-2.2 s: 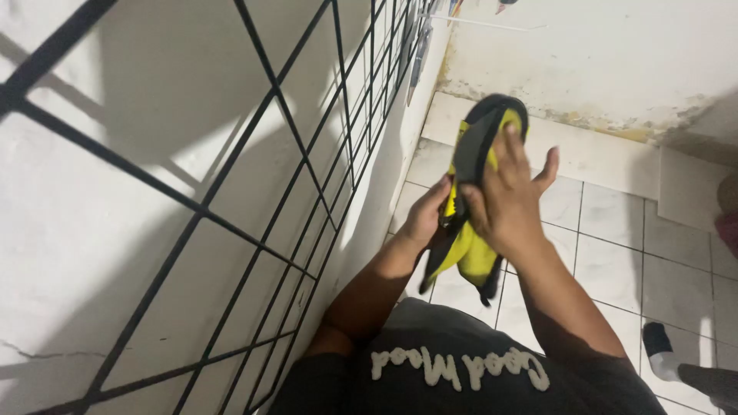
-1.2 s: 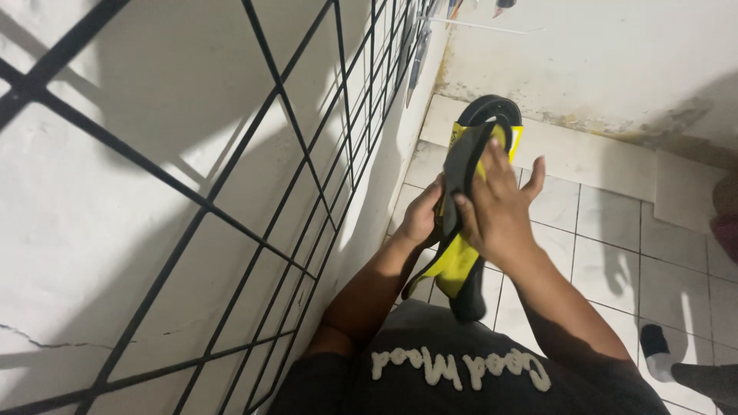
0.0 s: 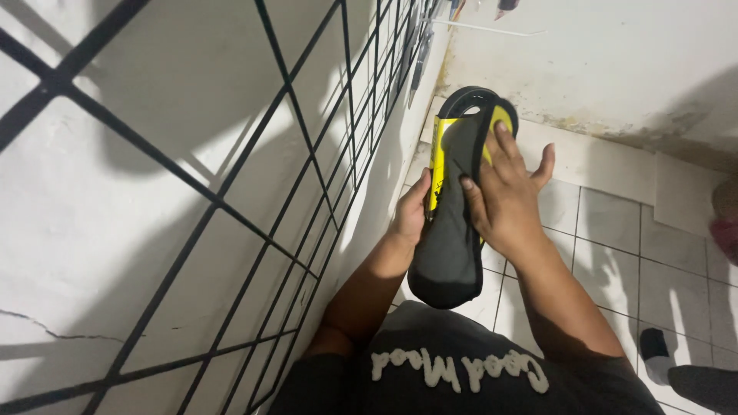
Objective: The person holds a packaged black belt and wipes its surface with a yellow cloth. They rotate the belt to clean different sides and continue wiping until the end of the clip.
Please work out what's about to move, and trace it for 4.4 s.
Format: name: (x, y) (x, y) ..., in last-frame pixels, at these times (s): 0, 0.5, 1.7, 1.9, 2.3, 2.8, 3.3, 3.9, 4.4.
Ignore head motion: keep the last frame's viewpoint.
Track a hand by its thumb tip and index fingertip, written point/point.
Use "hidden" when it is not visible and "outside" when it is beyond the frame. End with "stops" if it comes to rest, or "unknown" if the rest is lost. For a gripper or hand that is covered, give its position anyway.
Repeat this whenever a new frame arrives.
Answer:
yellow and dark gray cloth: (461, 207) (454, 218) (464, 229) (473, 219) (460, 217) (464, 232) (458, 226) (482, 203) (460, 229)
left hand: (423, 176)/(449, 173) (413, 168)/(443, 158) (424, 176)/(453, 160) (428, 184)/(457, 169) (412, 172)/(439, 162) (422, 176)/(452, 163) (413, 170)/(444, 157) (422, 181)/(453, 171) (409, 163)/(446, 146)
right hand: (461, 177)/(467, 149) (447, 231)/(454, 221) (466, 239)/(468, 215) (483, 208)/(486, 179) (466, 212)/(469, 190) (468, 232)/(469, 208) (468, 220)/(469, 197) (491, 182)/(494, 150) (458, 240)/(460, 214)

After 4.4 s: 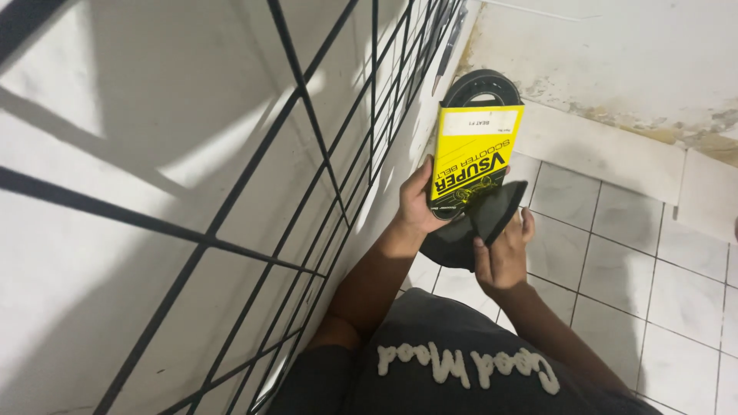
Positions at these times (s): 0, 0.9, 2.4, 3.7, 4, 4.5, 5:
black belt in yellow sleeve: (474, 149) (482, 157) (476, 156) (486, 152) (496, 163) (478, 148) (490, 157)
yellow and dark gray cloth: (479, 228) (492, 209) (491, 194) (484, 225) (465, 230) (480, 225) (475, 225)
left hand: (431, 157)/(472, 141) (436, 167)/(467, 154) (432, 175)/(460, 166) (438, 166)/(473, 158) (443, 171)/(474, 172) (430, 168)/(461, 154) (436, 171)/(471, 173)
right hand: (475, 240)/(480, 213) (491, 215)/(497, 181) (475, 183)/(503, 151) (487, 238)/(486, 226) (453, 248)/(446, 238) (481, 237)/(481, 224) (462, 232)/(463, 207)

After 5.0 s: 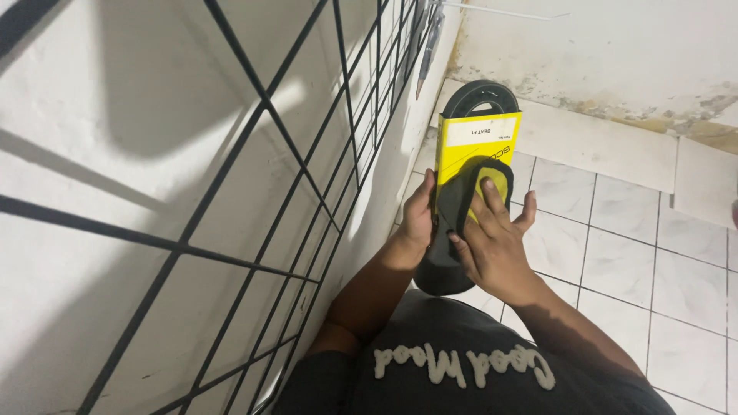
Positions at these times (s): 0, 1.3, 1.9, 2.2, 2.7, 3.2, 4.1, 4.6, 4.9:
black belt in yellow sleeve: (475, 158) (480, 167) (483, 167) (482, 165) (475, 167) (489, 172) (479, 167) (515, 153) (512, 153)
yellow and dark gray cloth: (464, 225) (471, 202) (468, 208) (465, 208) (477, 206) (470, 212) (473, 239) (482, 234) (478, 240)
left hand: (423, 174)/(457, 174) (442, 185)/(471, 178) (443, 184)/(468, 177) (442, 184)/(469, 176) (441, 190)/(466, 174) (435, 189)/(460, 175) (431, 192)/(457, 173) (454, 390)/(469, 396) (480, 366)/(499, 363)
right hand: (451, 233)/(451, 208) (456, 194)/(470, 150) (450, 191)/(459, 150) (447, 215)/(459, 175) (465, 200)/(497, 146) (443, 211)/(462, 165) (481, 210)/(498, 190) (525, 190)/(529, 170) (521, 189)/(532, 173)

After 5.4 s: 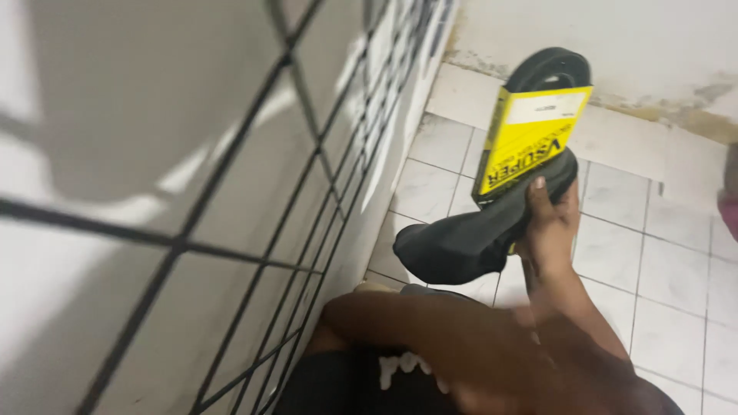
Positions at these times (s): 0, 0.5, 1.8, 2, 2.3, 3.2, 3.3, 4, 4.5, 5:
black belt in yellow sleeve: (532, 133) (504, 131) (497, 144) (495, 141) (500, 146) (488, 137) (502, 148) (465, 124) (486, 136) (478, 124)
yellow and dark gray cloth: (490, 227) (485, 219) (517, 202) (509, 211) (513, 212) (493, 233) (512, 216) (479, 227) (502, 211) (482, 230)
left hand: (514, 268)/(512, 223) (488, 174)/(453, 112) (481, 178)/(457, 115) (479, 174)/(452, 115) (486, 179)/(460, 121) (469, 162)/(437, 108) (474, 165)/(442, 110) (458, 158)/(421, 108) (482, 169)/(449, 112) (468, 157)/(437, 103)
right hand: (543, 179)/(556, 163) (506, 196)/(510, 178) (532, 170)/(547, 134) (519, 176)/(538, 141) (529, 169)/(543, 140) (503, 215)/(502, 193) (508, 208)/(509, 186) (488, 215)/(487, 197) (522, 168)/(519, 150) (500, 215)/(494, 199)

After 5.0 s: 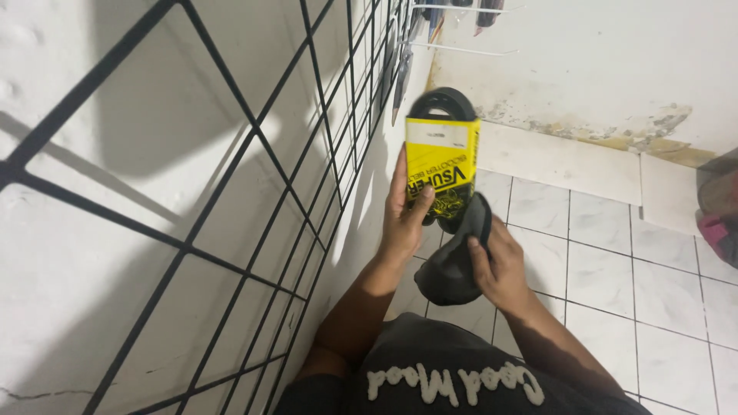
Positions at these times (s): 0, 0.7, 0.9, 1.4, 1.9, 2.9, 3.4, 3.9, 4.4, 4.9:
black belt in yellow sleeve: (442, 160) (431, 159) (446, 168) (434, 164) (432, 162) (459, 189) (431, 170) (456, 178) (466, 183) (438, 168)
yellow and dark gray cloth: (457, 254) (450, 258) (457, 250) (450, 242) (450, 255) (471, 224) (433, 244) (453, 230) (455, 228) (437, 240)
left hand: (435, 189)/(406, 144) (424, 186)/(398, 145) (432, 192)/(410, 150) (429, 187)/(400, 148) (423, 189)/(402, 150) (442, 199)/(453, 160) (408, 180)/(441, 160) (424, 198)/(450, 183) (426, 198)/(447, 193) (399, 170)/(442, 161)
right hand: (471, 238)/(464, 225) (465, 243)/(457, 230) (472, 235)/(465, 219) (453, 217)/(459, 194) (456, 240)/(460, 223) (481, 195)/(469, 173) (447, 258)/(430, 237) (461, 207)/(451, 197) (458, 211)/(443, 182) (440, 249)/(424, 226)

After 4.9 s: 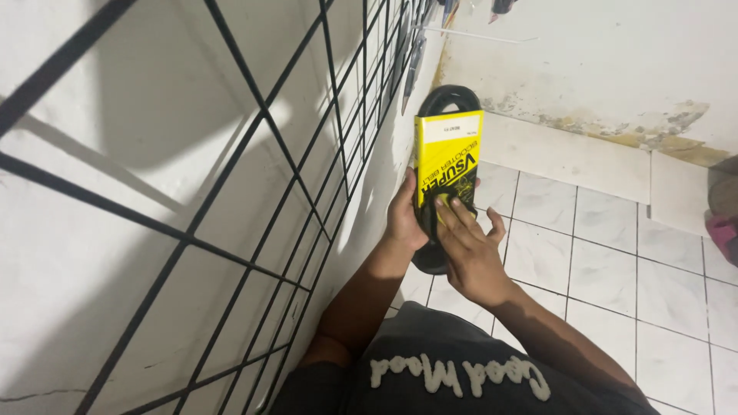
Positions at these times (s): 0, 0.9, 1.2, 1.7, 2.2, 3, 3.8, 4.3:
black belt in yellow sleeve: (447, 160) (445, 159) (460, 174) (455, 164) (450, 165) (459, 168) (444, 151) (444, 141)
yellow and dark gray cloth: (443, 234) (441, 243) (468, 227) (453, 246) (455, 244) (467, 233) (442, 249) (445, 236)
left hand: (407, 162)/(452, 153) (405, 164)/(449, 150) (418, 185)/(451, 176) (413, 181)/(444, 165) (406, 178)/(438, 163) (416, 183)/(448, 171) (402, 164)/(438, 158) (404, 147)/(438, 144)
right hand: (446, 243)/(431, 220) (451, 250)/(440, 219) (492, 191)/(491, 150) (464, 233)/(464, 204) (472, 230)/(470, 196) (479, 204)/(480, 169) (459, 239)/(448, 215) (460, 224)/(450, 199)

